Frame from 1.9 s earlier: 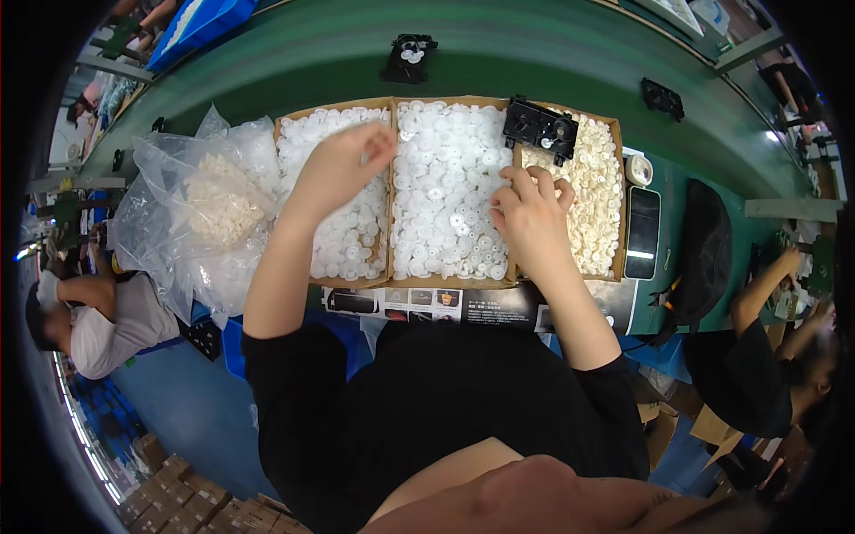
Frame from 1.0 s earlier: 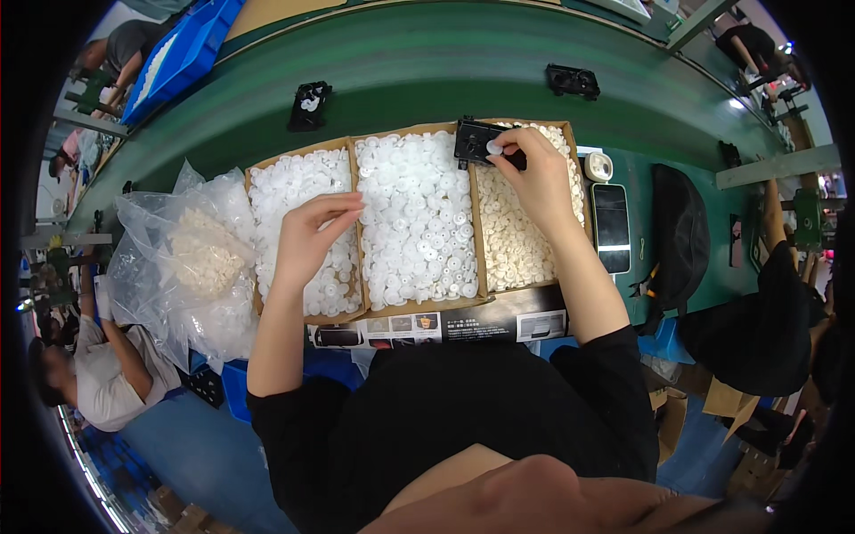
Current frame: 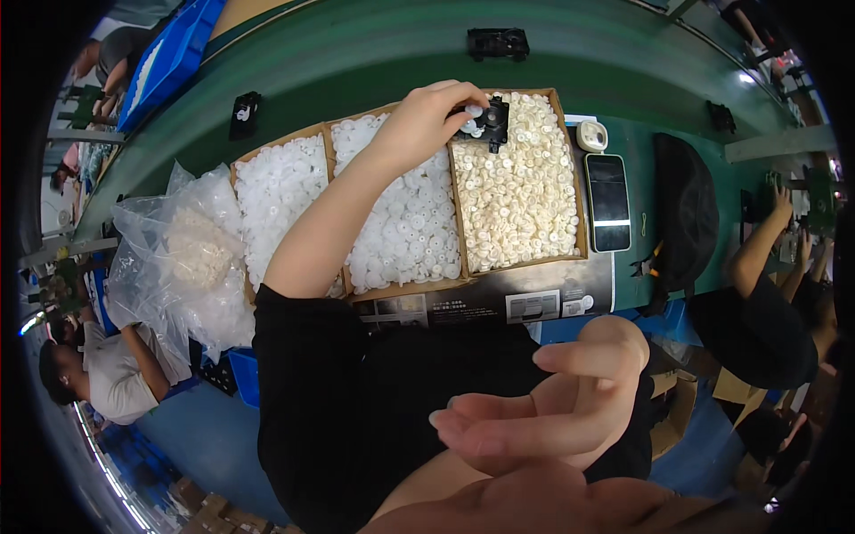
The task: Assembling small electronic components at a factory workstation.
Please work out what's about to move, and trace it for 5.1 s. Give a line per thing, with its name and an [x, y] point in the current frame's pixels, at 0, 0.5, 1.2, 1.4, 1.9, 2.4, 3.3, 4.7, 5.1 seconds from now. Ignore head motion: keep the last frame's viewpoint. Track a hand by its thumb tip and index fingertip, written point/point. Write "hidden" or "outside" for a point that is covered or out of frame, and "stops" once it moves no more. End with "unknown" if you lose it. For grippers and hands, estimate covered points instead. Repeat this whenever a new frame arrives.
black plastic housing: [481, 121] [481, 121] [481, 121] [481, 121] [491, 133] [291, 72] [119, 189] stops
black plastic housing: [497, 44] [497, 44] [497, 44] [497, 44] [497, 44] [497, 44] [387, 121] [408, 156] [408, 156]
left hand: [466, 117]/[482, 105] [470, 117]/[477, 108] [474, 119]/[482, 111] [477, 124]/[488, 116] [483, 145]/[496, 126] [313, 83]/[291, 59] [405, 145]/[402, 88] [329, 237]/[327, 228] [316, 204]/[319, 194]
right hand: [481, 390]/[440, 420] [448, 408]/[414, 419] [432, 429]/[406, 416] unknown

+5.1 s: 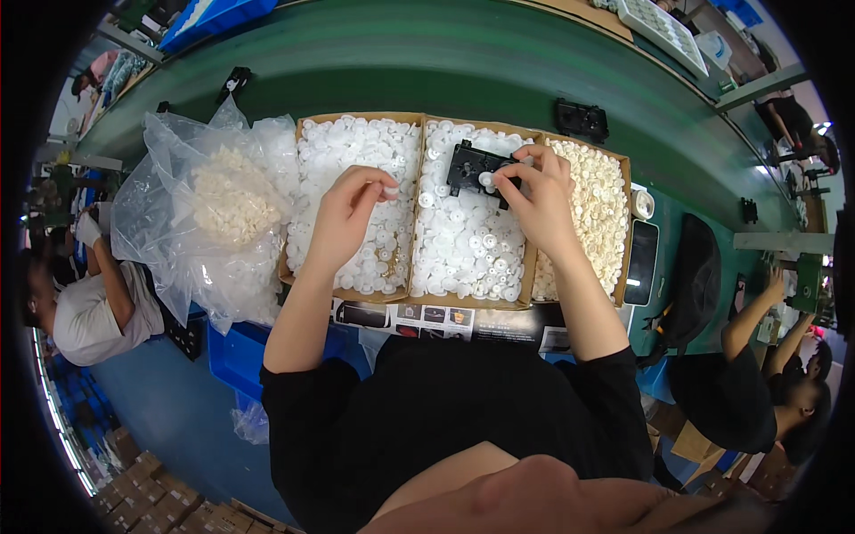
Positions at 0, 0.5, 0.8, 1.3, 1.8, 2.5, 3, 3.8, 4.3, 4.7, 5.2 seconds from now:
black plastic housing: [481, 172] [481, 172] [481, 172] [503, 179] [247, 93] stops
black plastic housing: [581, 120] [581, 120] [581, 120] [581, 120] [581, 120] [510, 168] [489, 183] stops
small white plastic gear: [391, 191] [487, 161] [490, 169] hidden hidden hidden hidden hidden hidden hidden hidden
small cream plastic gear: hidden hidden hidden hidden hidden [539, 194] [490, 198] hidden hidden hidden hidden
left hand: [387, 194]/[395, 184] [483, 164]/[487, 154] [490, 178]/[492, 168] [482, 198]/[494, 166] [422, 88]/[391, 43] [487, 182]/[491, 134] [482, 205]/[490, 162] [469, 197]/[480, 145] [385, 220]/[399, 203] [384, 203]/[399, 188] [461, 182]/[467, 172]
right hand: [500, 181]/[502, 179] [505, 180]/[508, 176] [545, 189]/[548, 181] [574, 205]/[576, 199] [548, 214]/[552, 206] [540, 211]/[543, 197] [498, 206]/[496, 195] [499, 216]/[500, 208] [498, 241]/[500, 236] [497, 195]/[499, 188] [509, 196]/[509, 189]

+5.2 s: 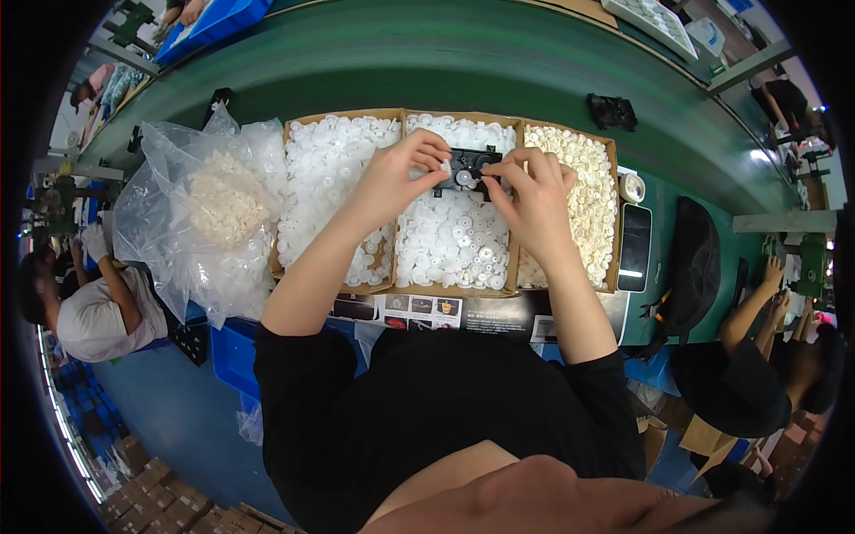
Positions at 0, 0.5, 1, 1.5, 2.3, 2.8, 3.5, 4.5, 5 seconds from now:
black plastic housing: [468, 171] [468, 171] [481, 136] [173, 103] stops
black plastic housing: [611, 112] [611, 112] [611, 112] [611, 112] [464, 170] [459, 170] [463, 170] stops
small white plastic gear: [445, 167] [475, 166] hidden hidden hidden hidden hidden hidden hidden
left hand: [443, 172]/[449, 162] [468, 175]/[478, 163] [471, 155]/[471, 117] [514, 93]/[501, 56] [446, 191]/[459, 150] [447, 192]/[460, 150] [448, 188]/[460, 146] [421, 177]/[429, 142] [357, 184]/[363, 161]
right hand: [493, 184]/[491, 176] [527, 196]/[527, 186] [533, 209]/[534, 202] [533, 225]/[537, 219] [503, 186]/[505, 176] [485, 187]/[488, 182] [485, 185]/[487, 178] [459, 206]/[455, 193] [436, 214]/[431, 202]

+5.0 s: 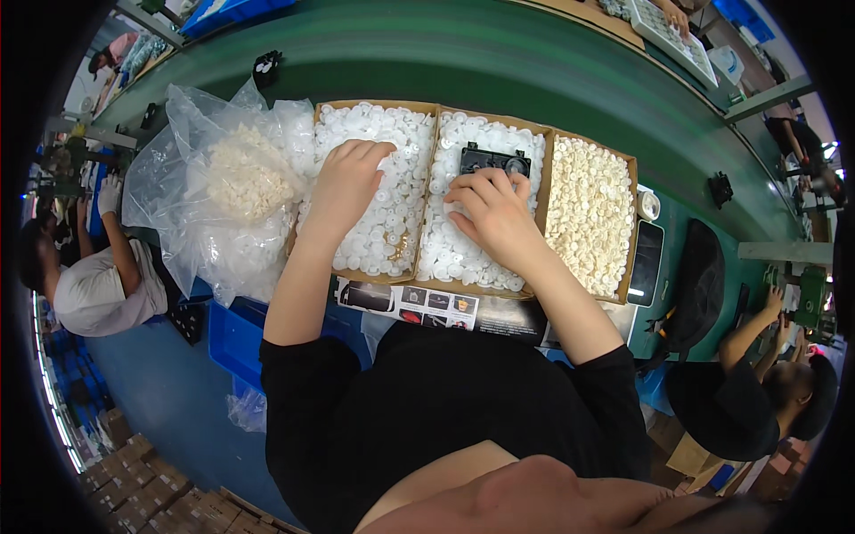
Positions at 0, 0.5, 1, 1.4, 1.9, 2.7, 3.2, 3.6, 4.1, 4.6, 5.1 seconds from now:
black plastic housing: [494, 164] [494, 164] [494, 164] [494, 164] [494, 164] [494, 164] [494, 164] [494, 164] [494, 164] [509, 176] [472, 65]
small white plastic gear: hidden hidden [409, 149] [471, 167] [489, 170] hidden hidden hidden [494, 178] hidden hidden
left hand: [382, 174]/[392, 152] [378, 163]/[383, 142] [403, 161]/[410, 146] [463, 173]/[470, 162] [483, 175]/[489, 165] [494, 173]/[504, 168] [495, 175]/[505, 168] [491, 171]/[498, 161] [491, 174]/[497, 168] [496, 186]/[504, 171] [475, 88]/[449, 57]
right hand: [460, 212]/[457, 199] [511, 185]/[511, 170] [503, 187]/[505, 175] [496, 187]/[500, 180] [518, 185]/[521, 172] [575, 218]/[586, 193] [576, 233]/[588, 209] stops

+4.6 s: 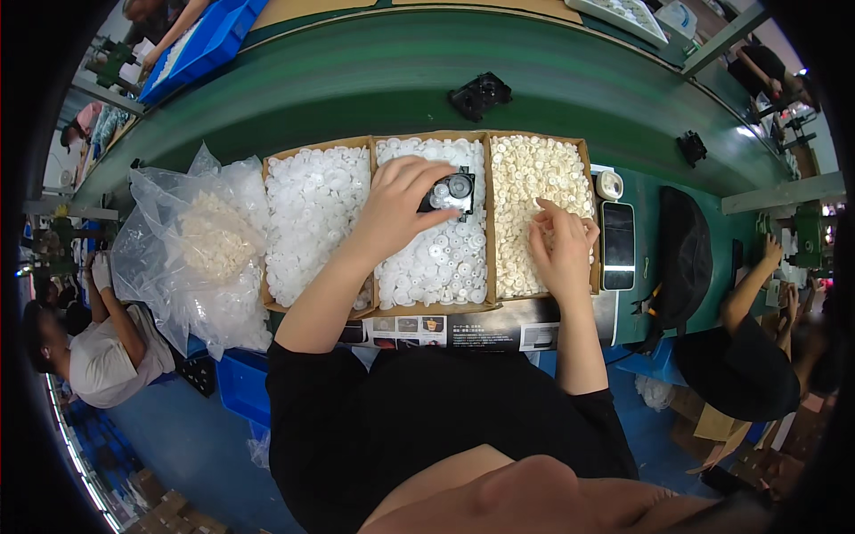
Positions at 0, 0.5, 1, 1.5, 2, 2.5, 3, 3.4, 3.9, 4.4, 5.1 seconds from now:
black plastic housing: [446, 192] [382, 95] [207, 146] stops
black plastic housing: [478, 96] [478, 96] [423, 89] [428, 199] [433, 201] [436, 199] [436, 199] [436, 199] [436, 199] [436, 199] [388, 103]
white plastic gear: hidden hidden hidden hidden hidden hidden [460, 249] [435, 208] hidden hidden hidden
left hand: [444, 202]/[448, 186] [408, 109]/[378, 83] [430, 116]/[409, 72] [414, 234]/[418, 177] [419, 235]/[420, 179] [363, 241]/[364, 210] [356, 245]/[359, 226] [356, 238]/[355, 221] [426, 210]/[429, 194] [432, 208]/[435, 194] [408, 134]/[386, 92]

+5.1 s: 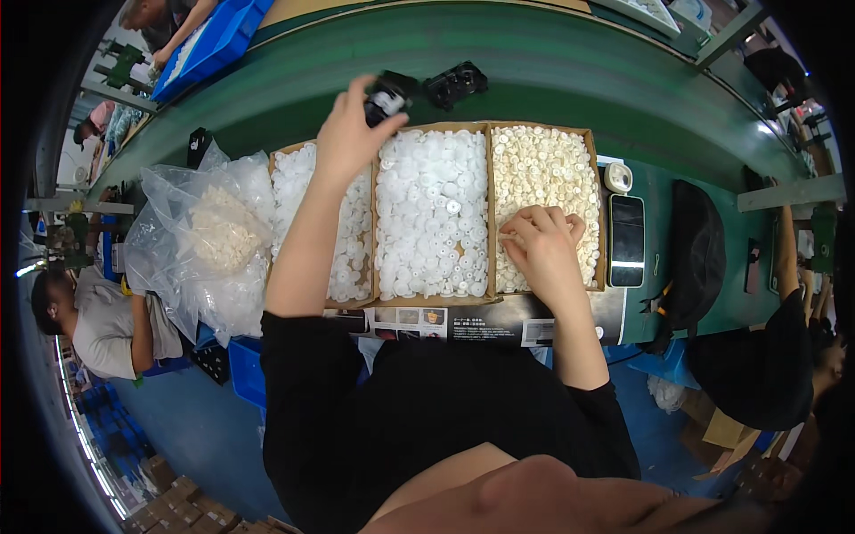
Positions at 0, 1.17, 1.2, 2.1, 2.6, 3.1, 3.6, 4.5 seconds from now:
black plastic housing: [389, 97] [301, 109] stops
black plastic housing: [454, 85] [442, 207] stops
small cream plastic gear: hidden hidden hidden [487, 231] [455, 222] [450, 221] [450, 221] hidden
left hand: [410, 128]/[387, 86] [424, 232]/[426, 176] [425, 232]/[426, 177] [431, 234]/[434, 182] [431, 233]/[435, 182] [413, 214]/[407, 170] [367, 263]/[369, 239] [411, 212]/[419, 197]
right hand: [511, 240]/[513, 234] [527, 265]/[530, 260] [527, 265]/[531, 260] [502, 241]/[503, 235] [465, 233]/[462, 224] [480, 261]/[477, 254] [479, 254]/[479, 247] [453, 237]/[442, 223]

